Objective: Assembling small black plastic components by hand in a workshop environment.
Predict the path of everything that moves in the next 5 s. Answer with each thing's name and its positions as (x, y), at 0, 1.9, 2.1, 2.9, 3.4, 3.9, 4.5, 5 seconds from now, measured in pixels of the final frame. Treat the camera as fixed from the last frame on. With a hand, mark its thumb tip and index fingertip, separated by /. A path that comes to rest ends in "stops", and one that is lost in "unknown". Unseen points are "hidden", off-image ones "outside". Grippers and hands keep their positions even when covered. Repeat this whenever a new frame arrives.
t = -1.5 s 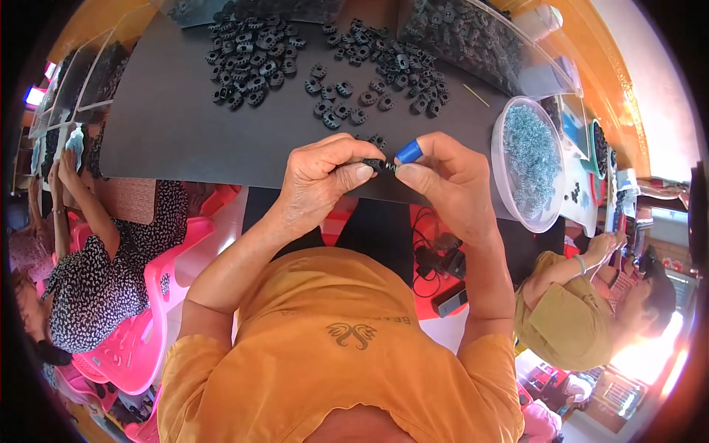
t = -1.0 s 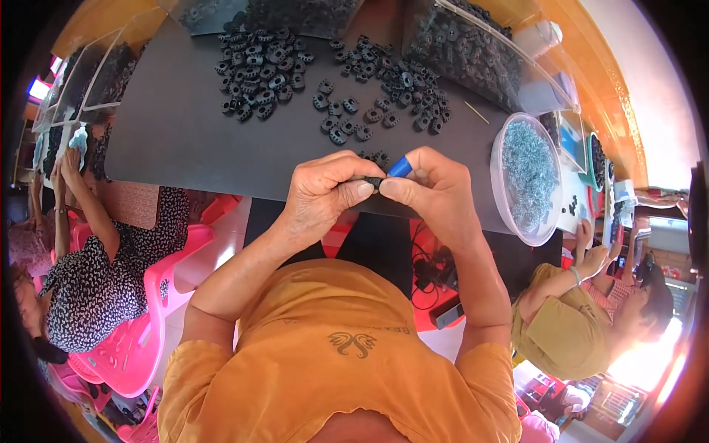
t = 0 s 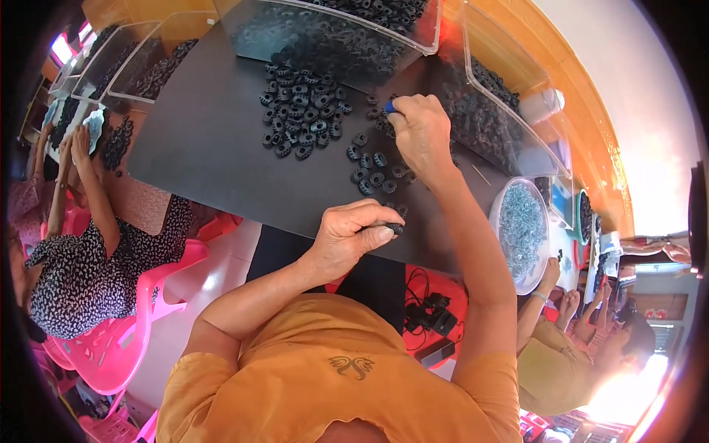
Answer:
black plastic claw clip half: (392, 228) (390, 216) (390, 212) (390, 213) (390, 215) (390, 217) (352, 182) (353, 183)
black plastic claw clip half: hidden (403, 213) (404, 213) (400, 214) (398, 217) (395, 220) (356, 184) (357, 185)
left hand: (393, 235)/(399, 224) (389, 218)/(393, 210) (390, 215)/(394, 207) (392, 216)/(396, 208) (390, 217)/(396, 210) (392, 221)/(395, 214) (350, 189)/(355, 180) (327, 193)/(326, 185)
right hand: (393, 118)/(395, 109) (407, 211)/(414, 204) (410, 214)/(418, 206) (407, 219)/(411, 210) (407, 217)/(409, 216) (405, 222)/(413, 222) (420, 222)/(424, 210) (417, 219)/(413, 207)

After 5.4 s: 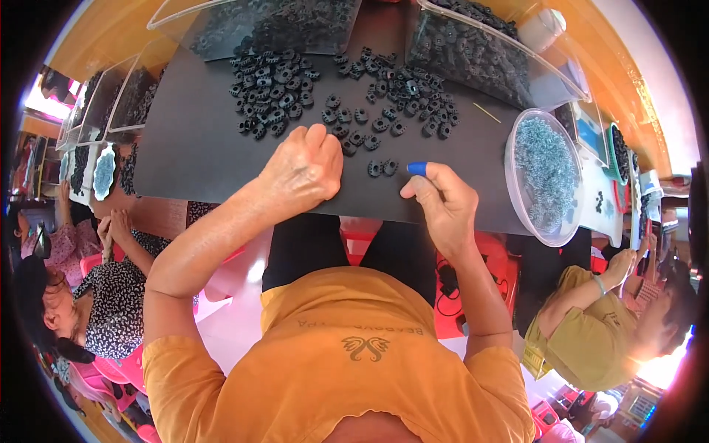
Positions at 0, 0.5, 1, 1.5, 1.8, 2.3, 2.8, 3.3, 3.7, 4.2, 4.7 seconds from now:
black plastic claw clip half: (339, 159) (340, 159) (448, 113) (440, 160) (434, 165) (526, 77) hidden hidden hidden hidden hidden
black plastic claw clip half: (344, 160) (346, 162) (454, 116) (443, 160) (437, 166) (529, 78) hidden hidden hidden hidden hidden
black plastic claw clip half: hidden hidden hidden hidden hidden hidden hidden hidden (383, 116) (400, 147) (401, 172)
left hand: (321, 171)/(320, 162) (335, 164)/(343, 152) (442, 108)/(445, 99) (433, 157)/(440, 151) (429, 164)/(438, 159) (313, 118)/(319, 105) (342, 105)/(339, 101) (352, 106)/(345, 96) (377, 126)/(386, 108) (399, 160)/(409, 140) (406, 182)/(403, 165)
right hand: (416, 182)/(416, 172) (418, 178)/(414, 168) (434, 179)/(442, 164) (427, 168)/(454, 142) (424, 172)/(445, 151) (502, 83)/(523, 76) (534, 18)/(548, 9) (488, 119)/(494, 113) (453, 159)/(460, 153) (461, 156)/(466, 150) (527, 177)/(529, 173)

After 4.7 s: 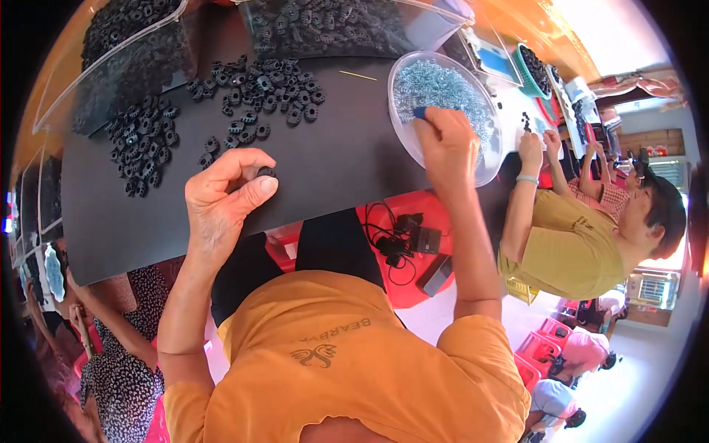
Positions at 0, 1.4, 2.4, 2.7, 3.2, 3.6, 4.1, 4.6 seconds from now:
black plastic claw clip half: (267, 173) (298, 197) (296, 195) (299, 188) hidden hidden hidden hidden
left hand: (275, 182)/(269, 165) (304, 205)/(299, 188) (302, 201)/(296, 185) (306, 191)/(300, 182) (384, 141)/(382, 133) (430, 122)/(432, 114) (423, 119)/(420, 113) (426, 121)/(421, 112)
right hand: (420, 123)/(421, 118) (416, 127)/(417, 119) (425, 124)/(430, 120) (424, 126)/(436, 126) (429, 128)/(437, 128) (433, 131)/(438, 130) (443, 114)/(442, 121) (447, 108)/(441, 122)

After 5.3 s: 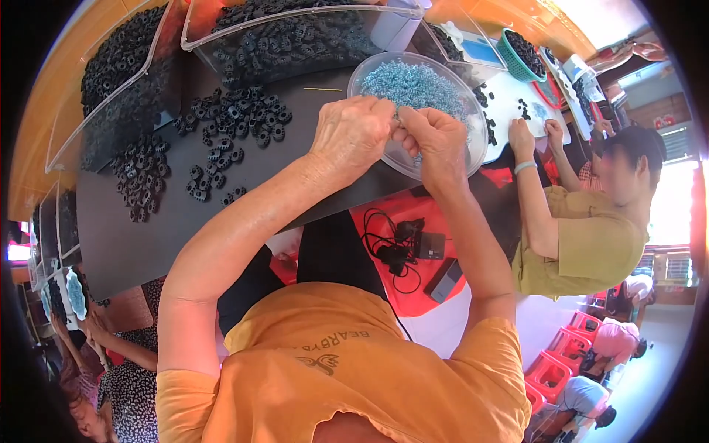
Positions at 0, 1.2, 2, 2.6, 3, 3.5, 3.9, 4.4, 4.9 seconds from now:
black plastic claw clip half: hidden (375, 146) (331, 139) (280, 157) (248, 170) (255, 192) (250, 195) (231, 204) (221, 205)
small metal spring: (398, 115) (401, 121) (389, 123) (368, 135) (296, 168) (261, 187) hidden hidden hidden
small metal spring: (394, 115) (394, 121) hidden hidden (266, 149) stops
left hand: (392, 122)/(382, 121) (393, 126)/(391, 123) (349, 121)/(347, 130) (271, 150)/(257, 150) (247, 167)/(255, 160) (252, 192)/(256, 186) (249, 194)/(252, 190) (228, 210)/(233, 196) (220, 208)/(221, 198)
right hand: (404, 111)/(402, 129) (407, 121)/(411, 114) (395, 130)/(401, 122) (374, 140)/(380, 132) (306, 168)/(312, 161) (271, 184)/(269, 179) (265, 204)/(253, 193) (263, 216)/(238, 195) (220, 137)/(218, 132)

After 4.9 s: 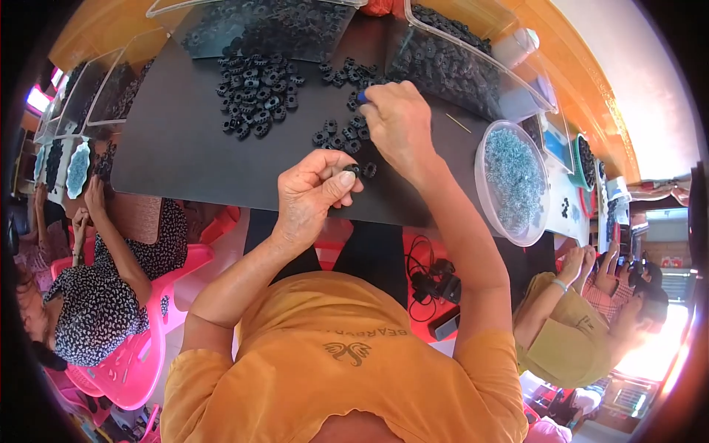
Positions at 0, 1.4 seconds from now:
right hand: (368, 110)/(371, 105) (380, 174)/(371, 166)

